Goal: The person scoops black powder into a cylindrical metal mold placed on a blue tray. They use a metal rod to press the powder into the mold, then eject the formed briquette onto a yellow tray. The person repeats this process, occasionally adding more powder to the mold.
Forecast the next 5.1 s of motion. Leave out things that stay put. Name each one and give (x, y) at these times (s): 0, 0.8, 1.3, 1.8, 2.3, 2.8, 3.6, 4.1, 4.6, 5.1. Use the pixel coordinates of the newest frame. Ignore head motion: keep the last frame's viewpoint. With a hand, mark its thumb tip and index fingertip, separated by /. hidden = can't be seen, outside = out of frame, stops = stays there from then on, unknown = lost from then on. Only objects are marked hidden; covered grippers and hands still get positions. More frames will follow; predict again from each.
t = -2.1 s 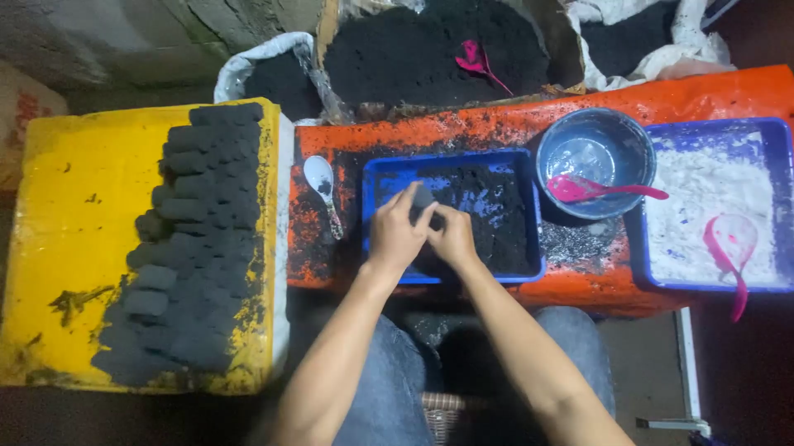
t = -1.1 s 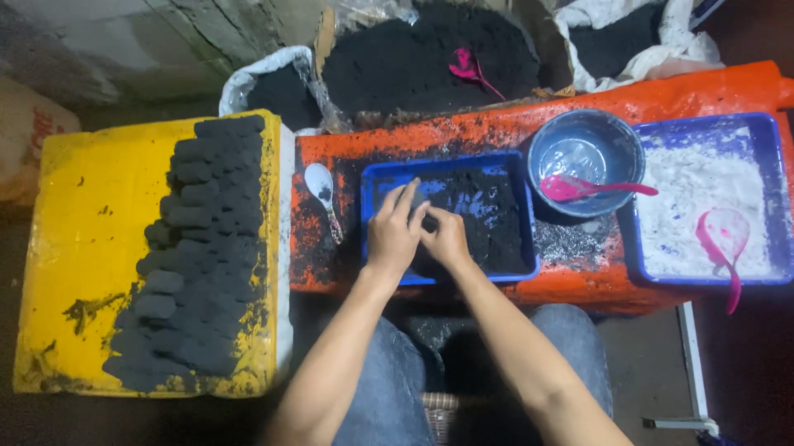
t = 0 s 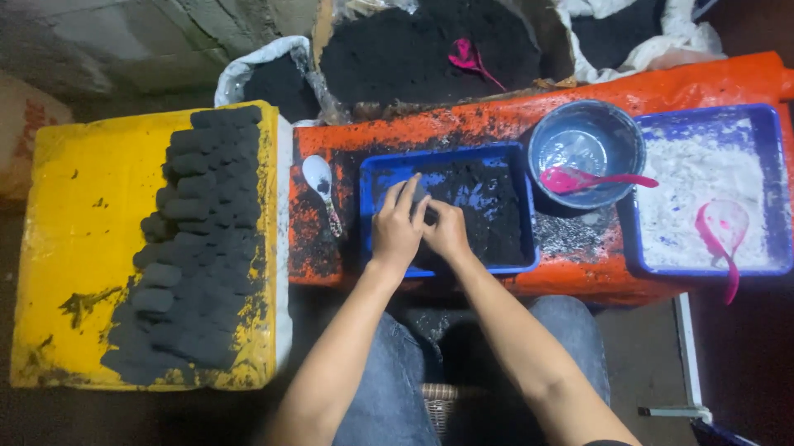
cylindrical metal mold: hidden (412, 235) (431, 225) (429, 230) (414, 234) (419, 232) (425, 247) (426, 240) stops
dark pressing rod: (423, 207) (420, 216) (448, 249) (450, 269) (443, 272) (441, 272) (440, 268) (448, 269) stops
left hand: (430, 197)/(419, 176) (403, 207)/(421, 228) (424, 212)/(431, 225) (438, 205)/(449, 220) (431, 210)/(418, 223) (416, 216)/(423, 227) (423, 222)/(429, 236) (410, 205)/(400, 231) (412, 209)/(411, 225) (416, 206)/(415, 219)
right hand: (412, 217)/(419, 206) (413, 228)/(417, 212) (455, 231)/(463, 238) (440, 283)/(456, 269) (439, 284)/(454, 271) (435, 285)/(452, 270) (429, 271)/(445, 259) (436, 267)/(452, 262) stops

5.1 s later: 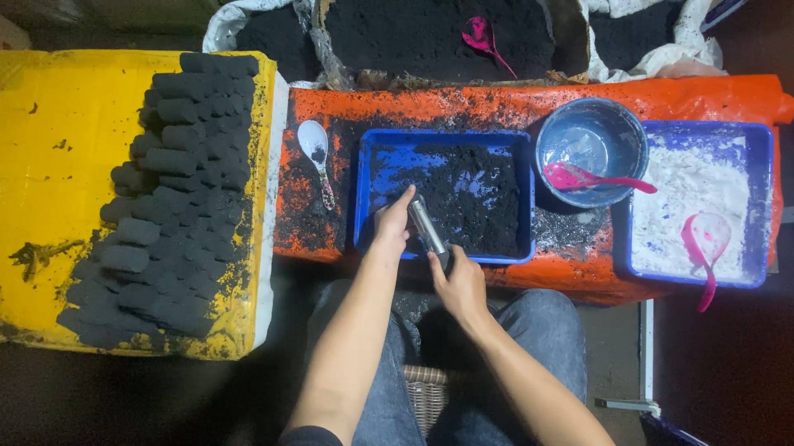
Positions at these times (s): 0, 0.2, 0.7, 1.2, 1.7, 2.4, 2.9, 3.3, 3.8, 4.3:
cylindrical metal mold: (426, 225) (423, 227) (455, 217) (441, 216) stops
dark pressing rod: (443, 259) (443, 261) (471, 248) (457, 248) hidden hidden hidden hidden hidden hidden
black cylindrical briquette: hidden hidden (414, 202) (421, 206) (430, 210) stops
left hand: (414, 188)/(410, 202) (410, 185)/(406, 198) (410, 184)/(409, 195) (417, 190)/(406, 202) (430, 201)/(426, 210) (432, 200)/(436, 213) (427, 199)/(430, 217) (433, 204)/(428, 217) (425, 200)/(423, 214) (427, 212)/(425, 219)
right hand: (431, 255)/(445, 253) (430, 257)/(444, 252) (458, 243)/(475, 243) (437, 245)/(466, 240) (423, 235)/(431, 187) (421, 229)/(429, 203) (425, 226)/(434, 200) (423, 224)/(433, 198) stops

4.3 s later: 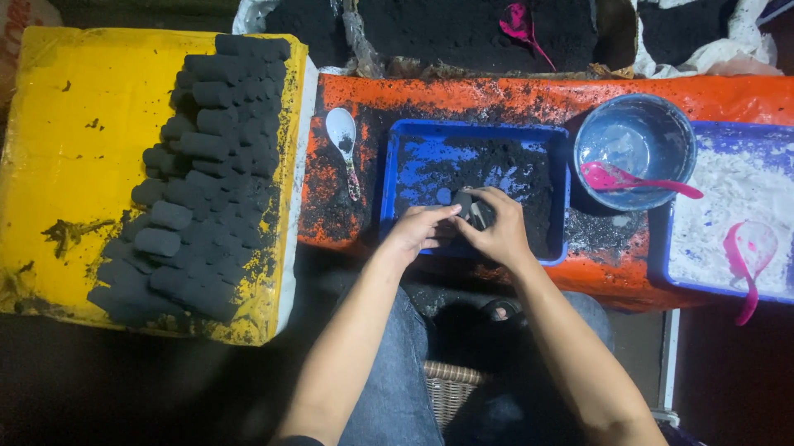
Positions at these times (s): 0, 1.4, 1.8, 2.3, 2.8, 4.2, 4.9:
black cylindrical briquette: (463, 204) (467, 208) (468, 208) (467, 209) (463, 208) (471, 219) (432, 220)
left hand: (460, 209)/(456, 215) (463, 209)/(460, 217) (466, 209)/(463, 218) (464, 210)/(462, 219) (460, 206)/(458, 217) (467, 235)/(468, 207) (427, 235)/(428, 210)
right hand: (453, 218)/(464, 193) (454, 220)/(467, 196) (455, 221)/(468, 197) (456, 223)/(467, 199) (452, 224)/(467, 198) (479, 218)/(470, 194) (432, 220)/(432, 209)

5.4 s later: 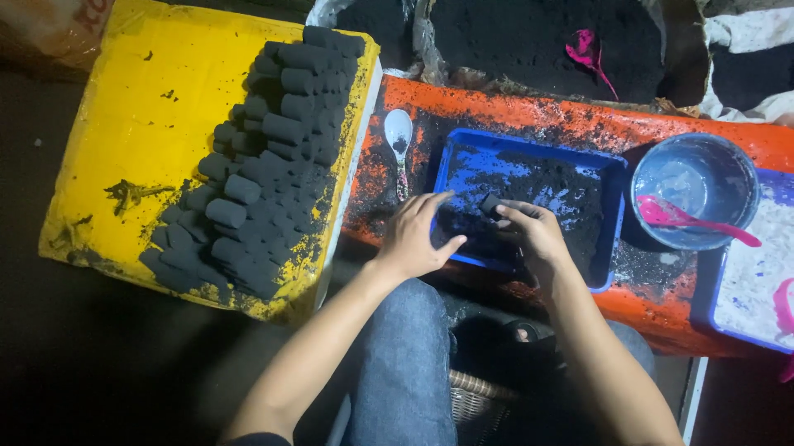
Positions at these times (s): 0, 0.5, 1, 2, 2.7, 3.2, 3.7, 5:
cylindrical metal mold: (522, 232) (522, 232) (522, 232) (522, 232) (522, 232) (522, 232) (522, 232) (502, 212)
dark pressing rod: hidden (533, 272) (533, 272) (533, 272) (533, 272) (533, 272) (534, 268) (588, 235)
black cylindrical briquette: (495, 207) (374, 167) (283, 161) (273, 155) stops
left hand: (463, 240)/(453, 194) (320, 205)/(279, 153) (281, 173)/(251, 149) (291, 161)/(252, 151) (289, 159)/(243, 149) (295, 165)/(238, 145) (465, 230)/(466, 222) (494, 227)/(507, 200)
right hand: (495, 207)/(500, 204) (356, 173)/(377, 162) (268, 167)/(293, 150) (458, 147)/(456, 147) (468, 159)/(466, 157) (487, 168)/(486, 165) (541, 246)/(566, 248) (590, 245)/(606, 235)

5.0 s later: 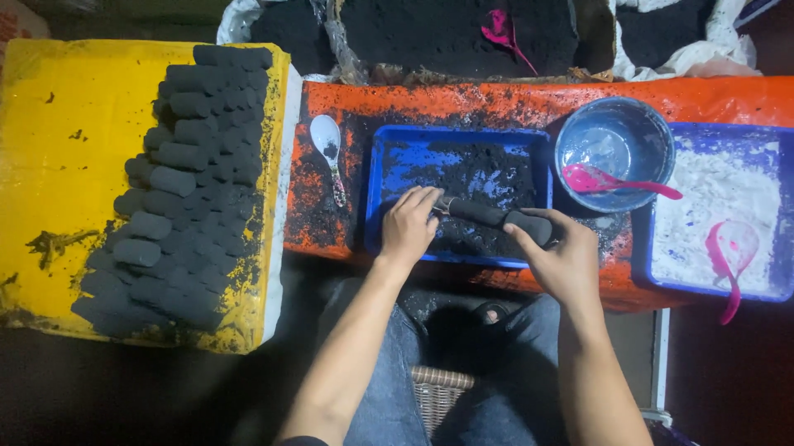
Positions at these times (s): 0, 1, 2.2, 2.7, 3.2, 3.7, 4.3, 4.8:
cylindrical metal mold: (440, 204) (453, 208) (412, 215) (416, 212) (420, 207) (430, 204) stops
dark pressing rod: (502, 219) (516, 224) (391, 110) (385, 123) (387, 140) stops
left hand: (433, 221)/(440, 193) (439, 219)/(453, 194) (425, 218)/(410, 206) (425, 217)/(412, 203) (437, 209)/(420, 194) (444, 205)/(431, 189) (446, 203)/(431, 186) (443, 209)/(431, 192)
right hand: (509, 228)/(525, 216) (526, 237)/(536, 216) (380, 117)/(400, 111) (385, 120)/(401, 106) (513, 213)/(518, 200) (494, 246)/(494, 216) (486, 251)/(504, 212) (512, 239)/(507, 228)

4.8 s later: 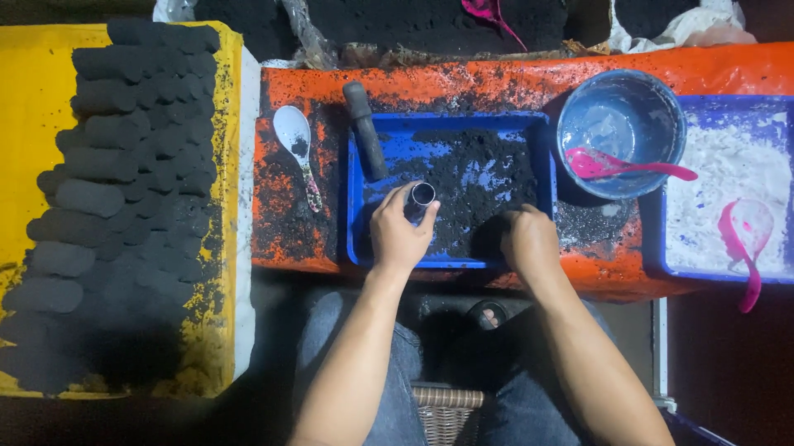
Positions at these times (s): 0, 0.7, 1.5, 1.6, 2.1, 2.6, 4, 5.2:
cylindrical metal mold: (419, 201) (410, 202) (384, 194) (382, 192) (390, 194) (416, 200) stops
left hand: (435, 206)/(420, 187) (427, 207)/(412, 187) (406, 190)/(384, 180) (403, 188)/(382, 178) (410, 193)/(391, 179) (435, 204)/(419, 183) stops
right hand: (509, 233)/(503, 221) (485, 227)/(480, 216) (411, 239)/(431, 200) (394, 252)/(407, 216) (401, 243)/(412, 207) (483, 213)/(494, 180) (453, 178)/(448, 165) (464, 220)/(473, 187)

